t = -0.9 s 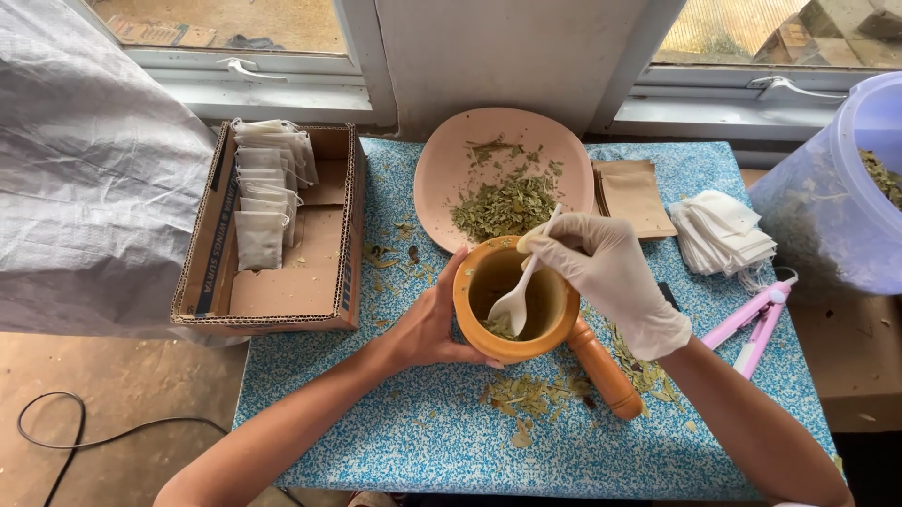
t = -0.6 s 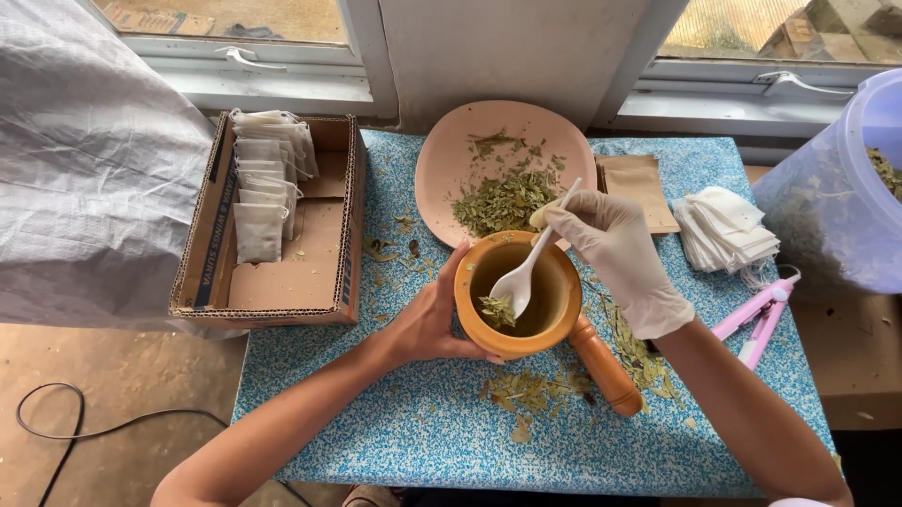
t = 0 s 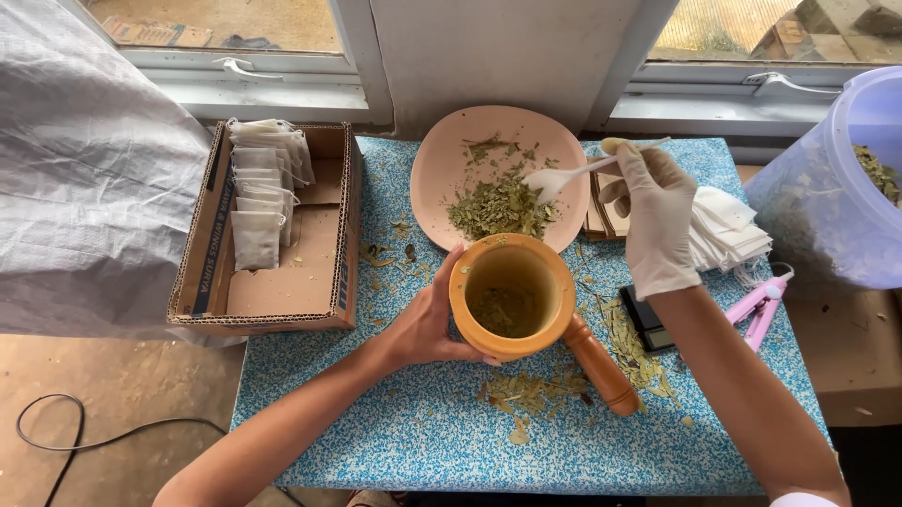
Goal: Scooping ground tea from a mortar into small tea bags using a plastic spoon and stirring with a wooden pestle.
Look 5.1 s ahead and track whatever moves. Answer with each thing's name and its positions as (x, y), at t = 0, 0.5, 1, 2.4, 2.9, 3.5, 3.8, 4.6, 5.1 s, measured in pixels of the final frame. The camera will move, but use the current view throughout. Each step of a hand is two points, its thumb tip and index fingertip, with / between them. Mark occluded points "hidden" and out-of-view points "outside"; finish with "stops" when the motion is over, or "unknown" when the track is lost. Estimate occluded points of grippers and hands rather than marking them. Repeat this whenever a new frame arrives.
white plastic spoon: (581, 170) (581, 197) hidden (505, 303) (502, 328) (513, 312) (492, 352) (510, 290) (513, 275)
left hand: (497, 360)/(461, 238) (496, 361)/(462, 238) (497, 366)/(467, 245) (495, 366)/(459, 244) (493, 365)/(461, 262) (491, 367)/(466, 263) (494, 368)/(471, 269) (496, 373)/(462, 249) (493, 371)/(457, 242)
right hand: (624, 144)/(608, 145) (626, 168)/(607, 177) (518, 322)/(511, 323) (533, 318)/(521, 319) (521, 338)/(516, 342) (527, 329)/(540, 332) (502, 353)/(513, 352) (537, 255)/(534, 288) (548, 228)/(549, 255)

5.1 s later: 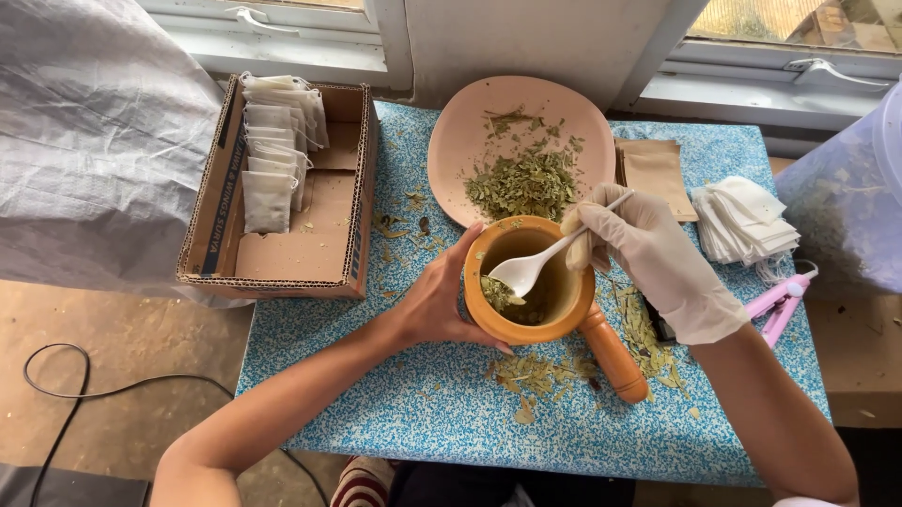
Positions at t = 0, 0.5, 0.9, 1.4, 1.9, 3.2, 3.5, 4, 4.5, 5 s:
wooden mortar: (528, 280) (529, 279) (526, 279) (526, 280) (527, 279) (522, 285) (517, 284) (531, 280) (517, 290) (427, 323)
white plastic spoon: (552, 251) (607, 169) (583, 155) (547, 251) (544, 257) (544, 257) (544, 257) (557, 247) (554, 274) (465, 311)
wooden pestle: (609, 351) (609, 351) (609, 351) (609, 351) (609, 351) (535, 243) (513, 241) (535, 234) (520, 249) (423, 288)
left hand: (506, 349)/(479, 215) (503, 348)/(475, 217) (504, 348)/(475, 217) (505, 350)/(477, 216) (505, 350)/(478, 215) (505, 350)/(475, 221) (512, 350)/(489, 210) (510, 341)/(503, 233) (499, 355)/(490, 252) (429, 390)/(400, 289)
right hand: (579, 206)/(578, 235) (650, 142)/(634, 152) (609, 156)/(591, 153) (550, 228)/(534, 228) (600, 241)/(598, 243) (523, 259)/(551, 232) (523, 252)/(530, 207) (600, 294)/(607, 240) (575, 313)/(555, 265) (494, 374)/(484, 295)

